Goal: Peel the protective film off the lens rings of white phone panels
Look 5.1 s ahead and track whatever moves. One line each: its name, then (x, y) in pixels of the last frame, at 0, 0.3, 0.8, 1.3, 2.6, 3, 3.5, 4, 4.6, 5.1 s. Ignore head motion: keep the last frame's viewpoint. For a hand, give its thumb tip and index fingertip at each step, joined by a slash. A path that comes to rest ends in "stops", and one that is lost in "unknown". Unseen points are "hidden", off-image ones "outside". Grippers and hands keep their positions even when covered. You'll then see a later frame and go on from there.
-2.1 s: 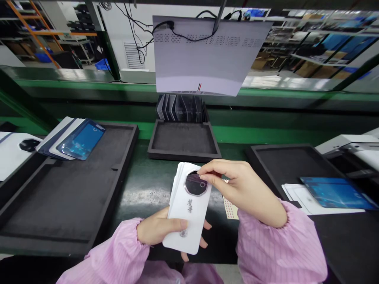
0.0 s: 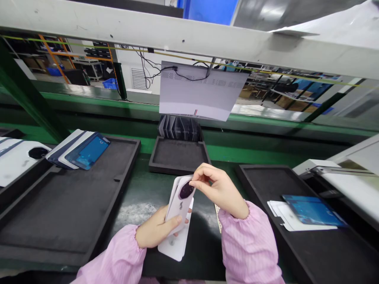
white phone back panel: (180, 204) (179, 207) (180, 209) (182, 211) (217, 168) (174, 239) (168, 249) stops
white phone back panel: hidden hidden hidden hidden (168, 195) (165, 195) (177, 208) (176, 207) (176, 209) (177, 210)
clear lens film: (187, 189) (191, 229) (203, 221) (199, 188) hidden hidden hidden hidden hidden hidden
clear lens film: hidden hidden hidden hidden hidden hidden (181, 189) (180, 202) (202, 217) (204, 186)
left hand: (182, 217)/(190, 211) (180, 219)/(191, 216) (182, 220)/(195, 220) (185, 221)/(199, 223) (173, 209)/(182, 201) (171, 208)/(181, 200) (181, 223)/(188, 218) (179, 223)/(188, 217) (179, 227)/(193, 227) (179, 229)/(194, 228)
right hand: (190, 181)/(194, 185) (200, 223)/(200, 240) (221, 213)/(210, 223) (201, 179)/(197, 182) (235, 158)/(235, 154) (183, 198)/(182, 196) (187, 181)/(188, 182) (191, 203)/(188, 213) (228, 212)/(219, 216) (220, 182)/(218, 181)

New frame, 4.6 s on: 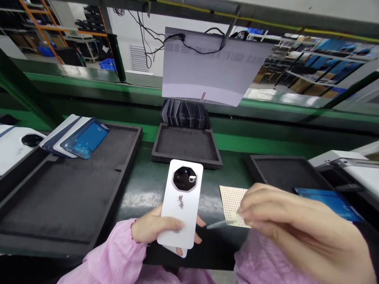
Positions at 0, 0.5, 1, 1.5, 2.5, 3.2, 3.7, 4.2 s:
white phone back panel: (181, 204) (182, 205) (184, 207) (185, 207) (202, 195) (181, 231) (178, 237) (160, 210)
small pile of white phone panels: hidden hidden hidden hidden (174, 242) (176, 239) (176, 238) (155, 217)
clear lens film: (218, 224) (218, 183) (191, 181) (192, 183) hidden hidden hidden hidden
left hand: (185, 225)/(200, 223) (185, 227)/(201, 225) (187, 230)/(202, 228) (187, 229)/(203, 228) (161, 212)/(161, 189) (175, 270)/(171, 229) (159, 247)/(167, 222) (125, 229)/(144, 208)
right hand: (253, 219)/(244, 228) (238, 178)/(237, 179) (201, 174)/(199, 174) (201, 176)/(200, 179) (212, 178)/(209, 176) (185, 212)/(185, 199) (187, 228)/(188, 213) (174, 208)/(178, 190)

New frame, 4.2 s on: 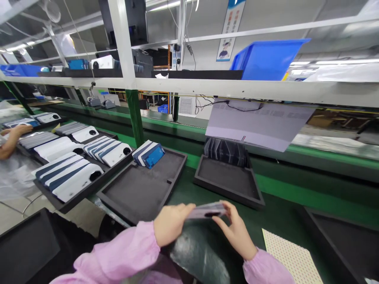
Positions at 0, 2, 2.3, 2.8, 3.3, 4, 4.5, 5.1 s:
white phone back panel: (205, 211) (153, 156) (154, 154) (159, 147) stops
small pile of white phone panels: (205, 208) (147, 153) (148, 151) hidden hidden hidden hidden hidden
left hand: (180, 214)/(194, 204) (146, 165)/(133, 149) (143, 163)/(132, 148) unknown
right hand: (216, 215)/(221, 203) (144, 166)/(152, 154) (140, 166)/(155, 150) (172, 195)/(171, 176) (271, 249)/(277, 238) outside outside outside

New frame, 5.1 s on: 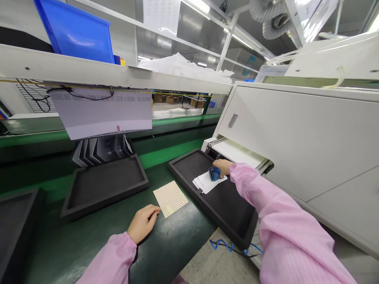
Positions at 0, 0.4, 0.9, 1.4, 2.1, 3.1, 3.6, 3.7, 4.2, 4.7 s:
stack of white panels with blue backing: (215, 173) (226, 178) (205, 181) (123, 237) (133, 235) (127, 248) (109, 275) (110, 273) (115, 246) (90, 256)
second stack of white panels with blue backing: (207, 182) (207, 182) (207, 182) (207, 182) (206, 185) (162, 246) outside outside (119, 242) hidden
left hand: (157, 212)/(163, 212) (158, 213)/(163, 212) (164, 221)/(163, 199) (140, 253)/(138, 226) (140, 251)/(139, 229) (124, 246)/(141, 241) (86, 266)/(129, 249) (90, 270)/(131, 250) (118, 275)/(113, 240) unknown
right hand: (215, 171)/(214, 167) (224, 180)/(224, 179) (209, 186)/(204, 173) (177, 200)/(172, 187) (203, 184)/(201, 179) (160, 259)/(166, 259) outside outside outside/(123, 232) outside/(81, 237)

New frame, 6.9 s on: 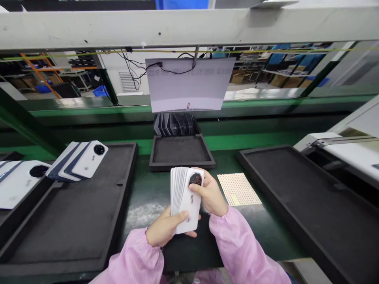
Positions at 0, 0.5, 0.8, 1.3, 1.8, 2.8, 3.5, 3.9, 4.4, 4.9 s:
stack of white panels with blue backing: (187, 199) (189, 202) (190, 201) (190, 200) (194, 202) (200, 229) (194, 208) (196, 207) (194, 204) (198, 216)
left hand: (190, 212)/(192, 202) (188, 219)/(193, 204) (185, 215)/(194, 203) (176, 202)/(196, 200) (192, 226)/(202, 220) (195, 255)/(212, 242) (195, 220)/(200, 208) (194, 221)/(200, 210) (191, 220)/(197, 219) (193, 232)/(202, 229)
right hand: (189, 186)/(194, 168) (193, 185)/(197, 171) (196, 183)/(195, 168) (195, 181)/(194, 175) (204, 195)/(200, 172) (211, 231)/(177, 185) (206, 198)/(192, 172) (207, 196)/(196, 174) (210, 195)/(199, 176) (210, 188)/(195, 175)

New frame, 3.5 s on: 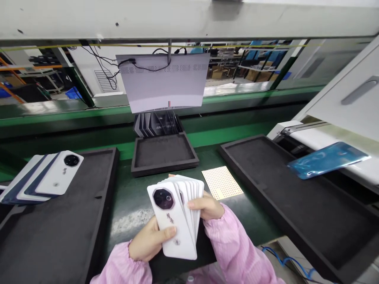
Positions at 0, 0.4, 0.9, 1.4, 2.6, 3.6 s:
stack of white panels with blue backing: (176, 217) (178, 215) (177, 212) (181, 224) (177, 224) (176, 218)
left hand: (179, 229)/(184, 214) (178, 230)/(185, 216) (176, 229)/(182, 225) (177, 242)/(187, 236) (178, 239)/(182, 238) (176, 235)/(180, 232)
right hand: (186, 205)/(172, 177) (187, 203)/(176, 180) (189, 201)/(179, 182) (190, 194)/(175, 181) (191, 187)/(175, 178) (197, 194)/(197, 186)

